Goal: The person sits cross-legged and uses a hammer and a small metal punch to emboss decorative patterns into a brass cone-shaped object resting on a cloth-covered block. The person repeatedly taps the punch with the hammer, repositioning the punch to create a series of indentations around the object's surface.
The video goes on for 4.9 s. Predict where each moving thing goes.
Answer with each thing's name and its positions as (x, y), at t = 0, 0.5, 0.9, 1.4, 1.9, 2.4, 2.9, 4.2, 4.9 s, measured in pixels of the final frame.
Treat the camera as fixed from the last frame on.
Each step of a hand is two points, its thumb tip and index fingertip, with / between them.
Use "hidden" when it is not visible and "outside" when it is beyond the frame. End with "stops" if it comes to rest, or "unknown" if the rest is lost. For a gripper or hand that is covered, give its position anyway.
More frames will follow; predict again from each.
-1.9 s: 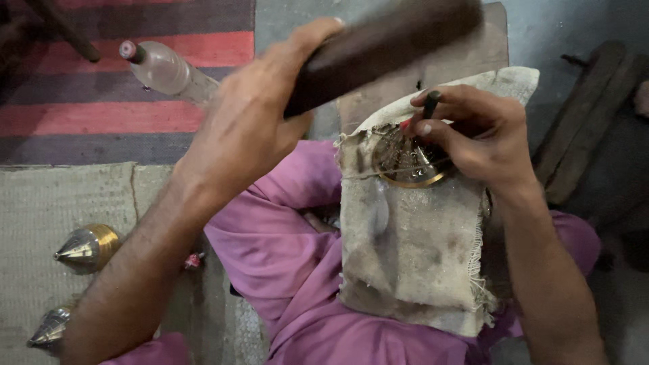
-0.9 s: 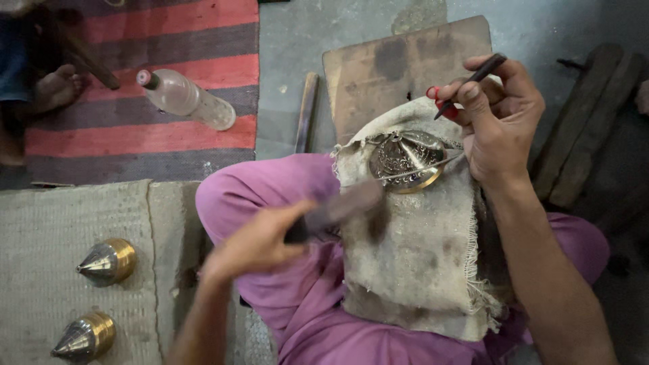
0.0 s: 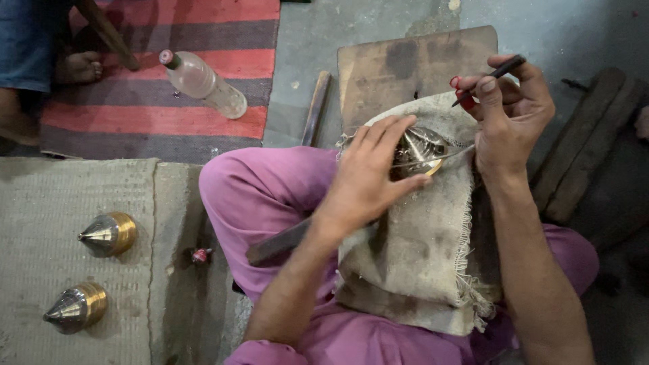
dark wooden mallet bar: (299, 235) (299, 235) (299, 221) (289, 140) (289, 100) (290, 88) (297, 108) (327, 55) (303, 173)
small metal punch: (488, 80) (431, 110) (409, 115) (404, 115) (407, 117) (406, 116) (418, 108) (416, 113) (458, 90)
embossed brass cone: (418, 152) (409, 156) (403, 158) stops
left hand: (426, 182)/(408, 116) (392, 186)/(386, 123) (313, 242)/(313, 210) (298, 165)/(294, 120) (300, 105)/(311, 58) (282, 95)/(308, 51) (299, 136)/(298, 89) (292, 81)/(331, 44) (309, 205)/(314, 163)
right hand: (485, 77)/(491, 67) (425, 116)/(428, 104) (399, 123)/(400, 102) (397, 121)/(398, 102) (401, 124)/(400, 106) (401, 124)/(400, 103) (410, 118)/(411, 103) (410, 125)/(410, 101) (452, 93)/(453, 80)

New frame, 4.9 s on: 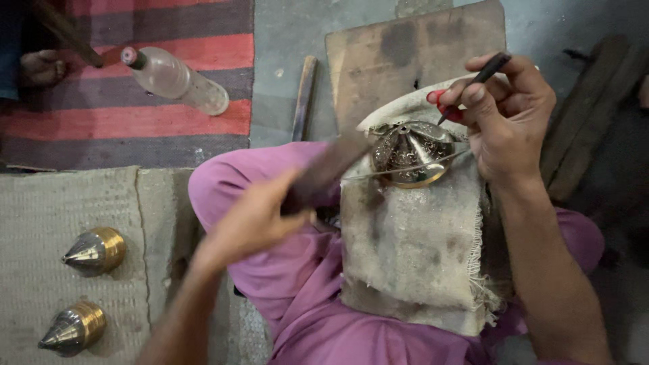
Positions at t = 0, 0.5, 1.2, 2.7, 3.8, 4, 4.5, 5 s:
dark wooden mallet bar: (306, 188) (282, 266) (282, 266) (298, 113) (305, 93) (302, 89) (314, 94) (333, 84)
small metal punch: (475, 84) (505, 73) (443, 108) (416, 119) (422, 118) stops
left hand: (314, 217)/(316, 171) (424, 193)/(381, 123) (407, 197)/(385, 126) (282, 115)/(304, 60) (288, 99)/(321, 46) (282, 93)/(322, 42) (302, 126)/(310, 54) (296, 102)/(336, 41)
right hand: (468, 88)/(468, 73) (504, 73)/(507, 58) (433, 118)/(436, 102) (409, 128)/(407, 105) (417, 127)/(413, 107) (417, 127)/(413, 101) (421, 124)/(417, 104) (421, 126)/(420, 113)

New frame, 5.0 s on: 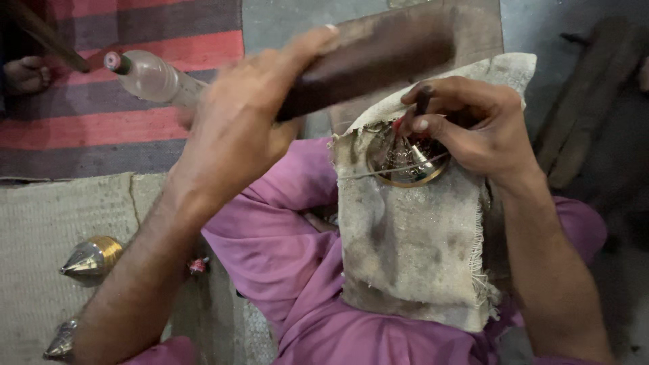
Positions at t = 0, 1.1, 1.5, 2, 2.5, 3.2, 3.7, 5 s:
dark wooden mallet bar: (324, 83) (285, 145) (336, 261) (327, 298) (327, 298) (327, 298) (327, 298) (319, 272)
small metal punch: (420, 107) (470, 80) (531, 83) (494, 109) (534, 104) (539, 104) (557, 104) (412, 148)
thin holding string: (401, 169) (401, 169) (401, 169) (419, 169) (435, 139) (447, 171) (426, 169) (369, 154)
left hand: (287, 102)/(326, 38) (288, 177)/(284, 121) (337, 275)/(333, 234) (361, 199)/(356, 190) (376, 155)/(372, 146) (405, 217)/(395, 205) (372, 156)/(367, 148) (327, 295)/(324, 262)
right hand: (418, 121)/(416, 107) (465, 74)/(463, 57) (518, 86)/(512, 89) (497, 110)/(486, 105) (535, 91)/(517, 91) (540, 89)/(527, 87) (554, 71)/(563, 52) (403, 160)/(402, 135)

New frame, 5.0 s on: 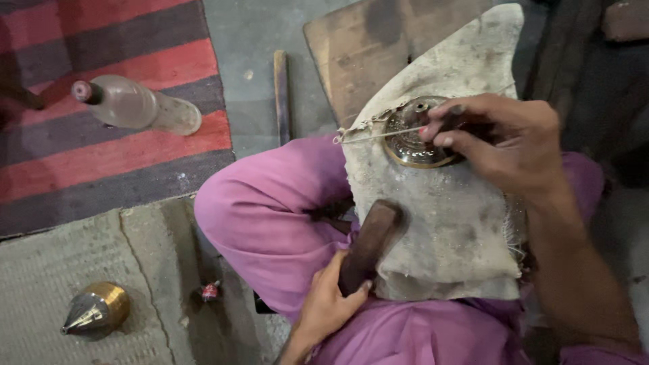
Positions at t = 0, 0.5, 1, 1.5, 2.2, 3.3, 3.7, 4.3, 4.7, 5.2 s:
dark wooden mallet bar: (359, 264) (314, 181) (319, 123) (349, 118) (343, 113) (329, 113) (337, 92) (340, 96) (339, 98) (340, 102)
small metal punch: (448, 122) (442, 121) (438, 123) (435, 125) (434, 133) (442, 119) (436, 122) (430, 123) (434, 119) (446, 115)
left hand: (371, 285)/(359, 253) (331, 194)/(310, 158) (304, 156)/(306, 82) (318, 129)/(348, 70) (311, 117)/(349, 55) (327, 147)/(324, 74) (324, 134)/(332, 53) (313, 111)/(354, 52) (306, 117)/(342, 53) (337, 133)/(337, 59)

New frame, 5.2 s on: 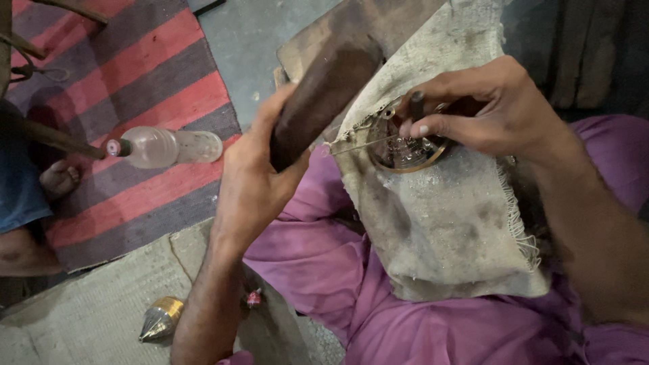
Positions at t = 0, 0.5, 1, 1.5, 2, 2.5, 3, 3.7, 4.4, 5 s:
dark wooden mallet bar: (302, 122) (317, 106) (313, 98) (305, 108) (353, 229) (336, 259) (336, 259) (324, 219) (311, 139) (315, 141)
small metal punch: (417, 112) (418, 116) (414, 111) (413, 105) (494, 21) (537, 0) (480, 76) (440, 99) (440, 103) (440, 109)
embossed brass cone: (407, 142) (407, 142) (407, 142) (407, 142) (407, 142) (441, 111) (425, 120) (420, 129) stops
left hand: (308, 149)/(286, 85) (304, 135)/(307, 59) (291, 120)/(304, 57) (286, 136)/(302, 76) (370, 243)/(350, 193) (472, 143)/(433, 67) (430, 168)/(394, 100) (357, 237)/(331, 198) (318, 167)/(294, 94) (306, 148)/(309, 78)
right hand: (419, 131)/(408, 104) (421, 133)/(410, 110) (418, 133)/(406, 109) (420, 126)/(408, 103) (484, 24)/(486, 13) (528, 1)/outside (475, 81)/(471, 64) (435, 113)/(427, 90) (434, 116)/(429, 91) (430, 118)/(424, 96)

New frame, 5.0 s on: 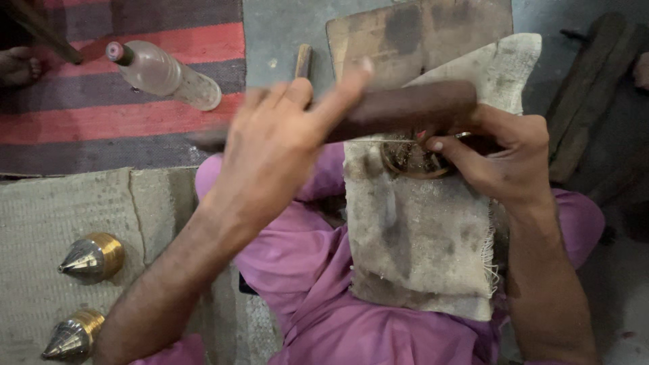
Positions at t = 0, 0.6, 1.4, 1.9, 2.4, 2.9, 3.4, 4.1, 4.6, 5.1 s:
dark wooden mallet bar: (343, 117) (347, 91) (342, 67) (321, 194) (328, 225) (328, 225) (319, 222) (340, 141) (322, 139) (318, 124)
small metal punch: (444, 134) (442, 127) (442, 126) (522, 82) (552, 75) (480, 123) (435, 136) (434, 138) (432, 139) (432, 134)
embossed brass cone: (417, 154) (417, 154) (417, 154) (417, 154) (445, 144) (433, 149) (414, 155) stops
left hand: (322, 124)/(357, 58) (312, 84)/(358, 44) (325, 99)/(356, 34) (326, 218)/(329, 165) (469, 176)/(443, 92) (438, 188)/(425, 106) (330, 239)/(326, 209) (317, 161)/(319, 104) (305, 132)/(337, 91) (300, 124)/(331, 82)
right hand: (433, 139)/(435, 118) (435, 140)/(439, 119) (435, 142)/(437, 120) (520, 79)/(520, 69) (549, 72)/(552, 67) (472, 125)/(476, 111) (423, 140)/(427, 122) stops

